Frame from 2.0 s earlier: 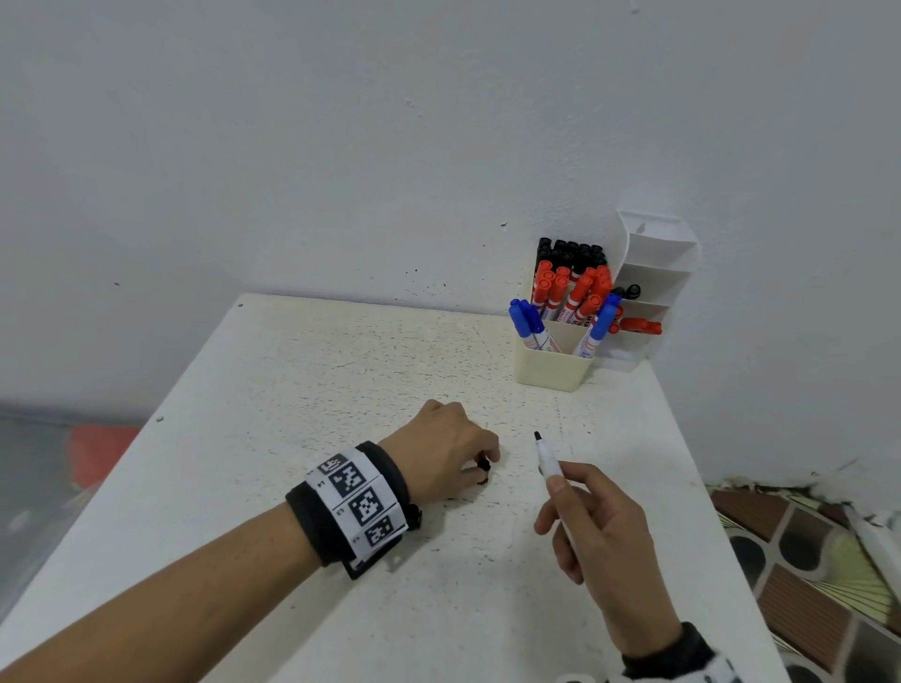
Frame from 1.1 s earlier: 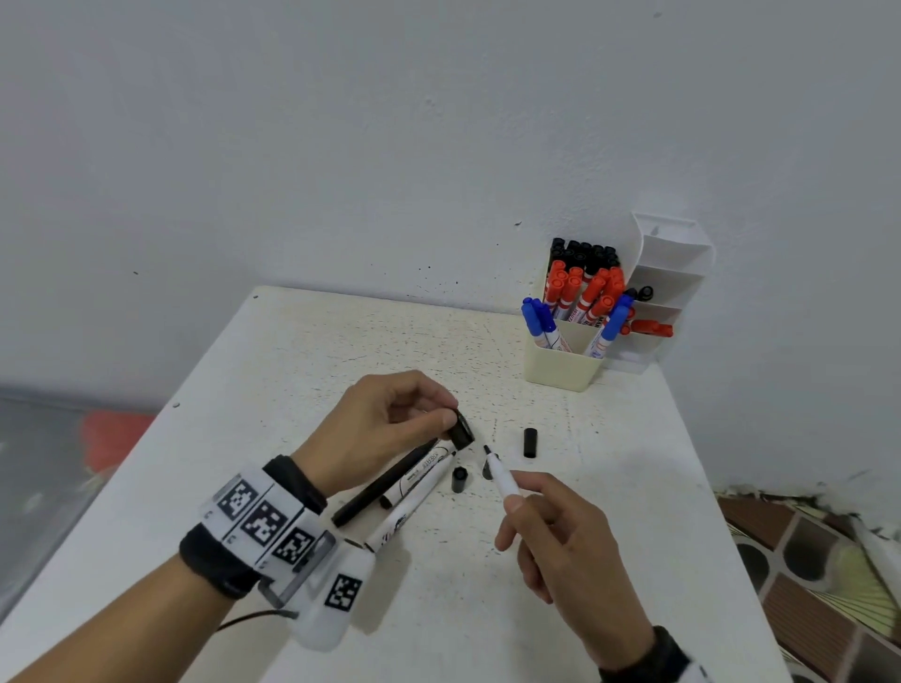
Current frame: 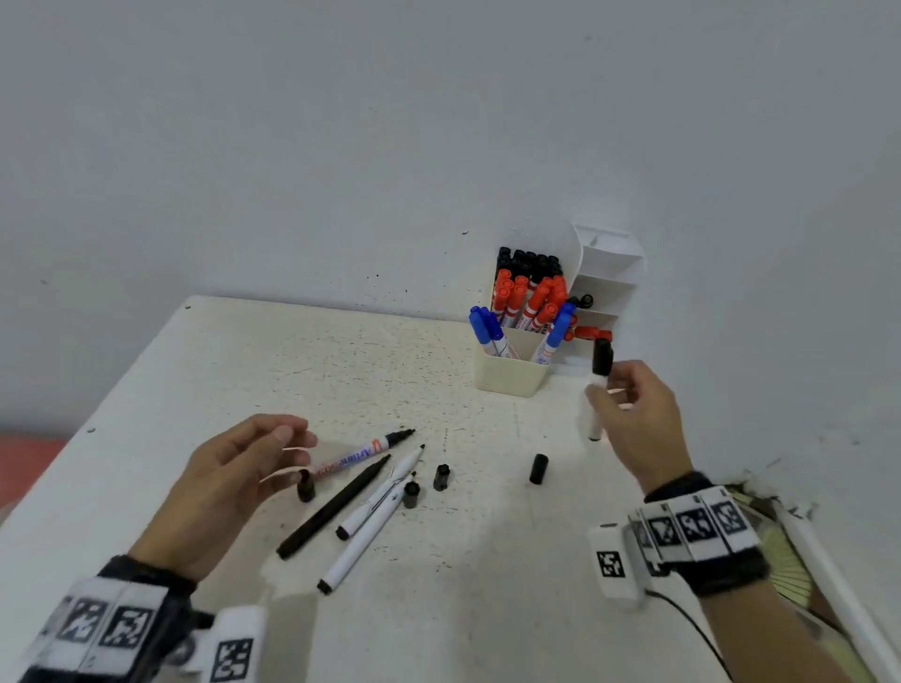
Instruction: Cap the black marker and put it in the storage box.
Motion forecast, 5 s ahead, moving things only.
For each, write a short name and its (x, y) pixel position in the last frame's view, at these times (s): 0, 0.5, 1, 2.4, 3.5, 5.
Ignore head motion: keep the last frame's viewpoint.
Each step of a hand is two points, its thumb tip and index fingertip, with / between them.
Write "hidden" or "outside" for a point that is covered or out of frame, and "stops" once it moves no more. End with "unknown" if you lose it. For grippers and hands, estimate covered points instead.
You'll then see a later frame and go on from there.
white marker with black tip: (598, 390) (621, 295) (611, 307) stops
all-black marker: (334, 507) (334, 507) (334, 507) (334, 507) (519, 472) (472, 494)
black marker cap with clip: (602, 356) (651, 287) (614, 308) stops
black marker cap: (538, 469) (538, 469) (538, 469) (450, 475) (450, 480) (449, 420)
left hand: (286, 447)/(304, 426) (173, 482)/(251, 440) (180, 482)/(254, 448) (327, 481)/(319, 458) (444, 491)/(426, 495) (452, 422)/(450, 394)
right hand: (589, 382)/(597, 374) (642, 288)/(650, 263) (626, 391)/(629, 390) (451, 480)/(438, 457) (498, 436)/(488, 450) (473, 506)/(452, 479)

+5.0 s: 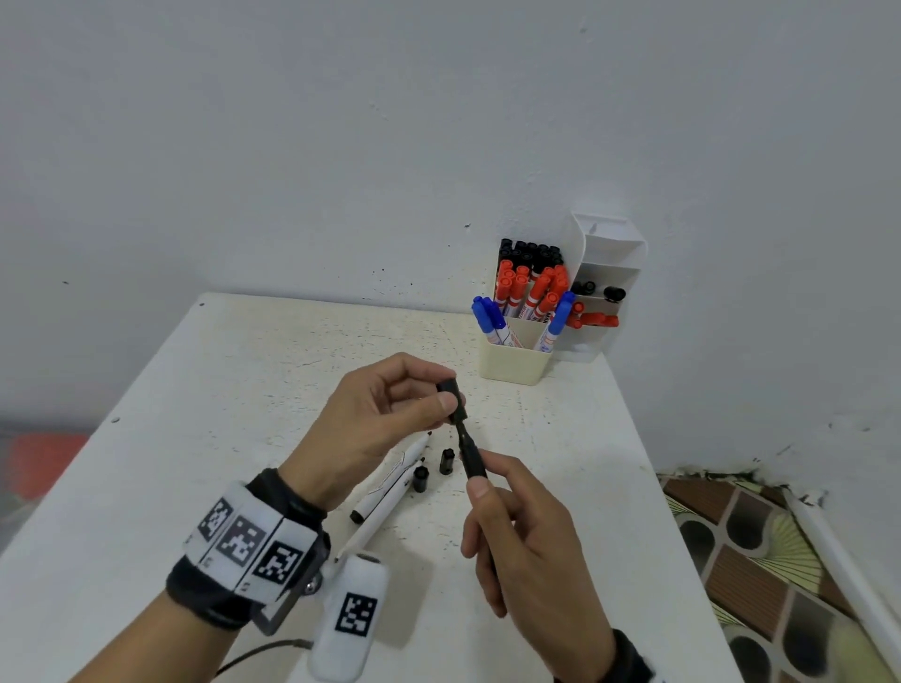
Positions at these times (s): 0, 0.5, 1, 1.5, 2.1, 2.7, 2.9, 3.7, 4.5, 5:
all-black marker: (474, 468) (468, 470) (662, 294) (593, 284) (612, 282) (609, 285) (609, 287) (602, 290) stops
slim white marker with printed barrel: (389, 480) (389, 480) (389, 480) (389, 480) (389, 480) (389, 480) (389, 480) (393, 457) (507, 455) (489, 461)
black marker cap: (452, 399) (455, 436) (706, 266) (666, 274) (633, 281) (628, 291) stops
black marker cap: (446, 460) (446, 460) (446, 460) (446, 460) (446, 460) (446, 460) (446, 460) (446, 460) (446, 460) (452, 395)
left hand: (454, 401)/(453, 376) (445, 421)/(452, 418) (318, 511)/(334, 504) (297, 504)/(319, 507) (311, 511)/(329, 507) (369, 512)/(367, 508) (386, 513)/(381, 503) (376, 487)/(379, 471) (462, 453)/(457, 435) (442, 382)/(445, 377)
right hand: (475, 479)/(455, 454) (465, 476)/(445, 470) (672, 283)/(720, 243) (606, 292)/(607, 260) (632, 283)/(635, 272) (624, 294)/(625, 283) (617, 302)/(632, 266) (492, 413)/(489, 393) (505, 473)/(484, 472) (493, 476)/(472, 482)

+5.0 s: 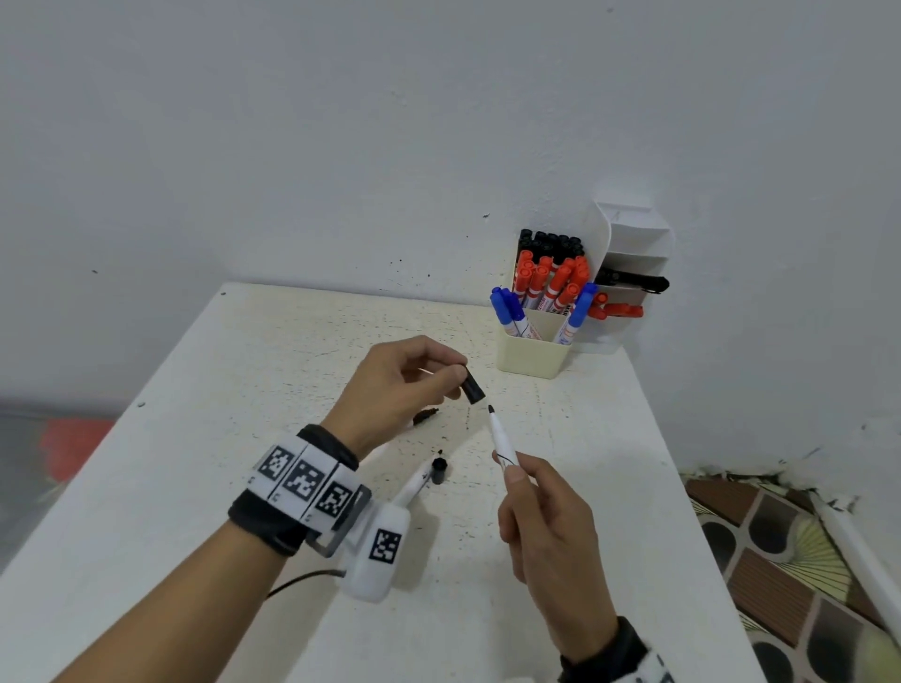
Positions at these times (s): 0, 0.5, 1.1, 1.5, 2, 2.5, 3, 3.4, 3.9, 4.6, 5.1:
slim white marker with printed barrel: (507, 452) (479, 450) (687, 283) (620, 262) (604, 266) stops
slim white marker with black end: (412, 486) (412, 486) (412, 486) (412, 486) (412, 486) (384, 522) (493, 475) (511, 481) (486, 471) (481, 451) (671, 255)
black marker cap: (470, 386) (469, 411) (735, 254) (637, 259) (609, 261) stops
black marker cap: (438, 470) (438, 470) (438, 470) (438, 470) (438, 470) (438, 470) (438, 470) (459, 447) (450, 409) (467, 383) (708, 240)
left hand: (460, 373)/(463, 367) (461, 394)/(462, 397) (368, 478)/(389, 468) (363, 481)/(384, 471) (362, 478)/(383, 470) (345, 463)/(313, 492) (444, 447)/(440, 447) (460, 439)/(454, 422) (438, 401)/(439, 394) (413, 412)/(427, 392) (369, 467)/(387, 471)
right hand: (511, 468)/(489, 473) (477, 465)/(455, 466) (702, 265)/(759, 231) (637, 261)/(640, 249) (611, 278)/(609, 262) (393, 521)/(377, 499) (500, 476)/(502, 456) (515, 472)/(504, 453) (490, 473)/(474, 457) (478, 431)/(474, 427) (691, 248)/(723, 223)

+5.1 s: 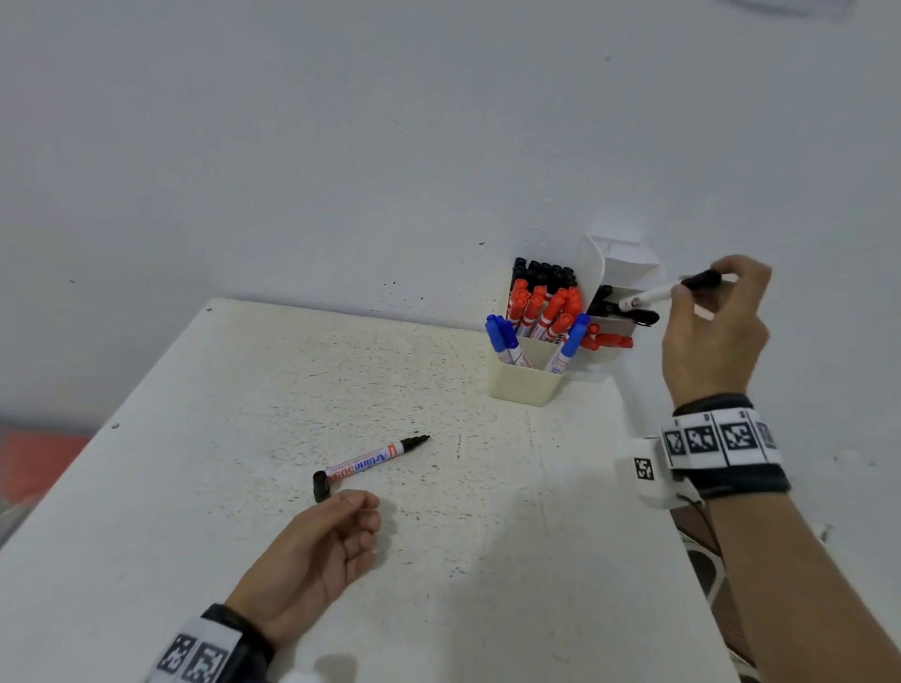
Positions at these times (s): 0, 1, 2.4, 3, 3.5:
slim white marker with black end: (666, 293) (616, 294) stops
Artline marker with red and blue lettering: (376, 458) (376, 458) (433, 455) (455, 440) (691, 293)
black marker cap: (701, 280) (621, 293) stops
wide black marker cap: (321, 486) hidden (381, 403) (442, 376) (732, 284)
left hand: (359, 497)/(378, 503) (326, 478)/(331, 475) (371, 412)/(358, 385) (359, 400)/(373, 381) (309, 472)/(332, 467)
right hand: (684, 287)/(715, 264) (530, 347)/(525, 339) (423, 447)/(415, 452) (446, 418)/(439, 407) (712, 290)/(747, 274)

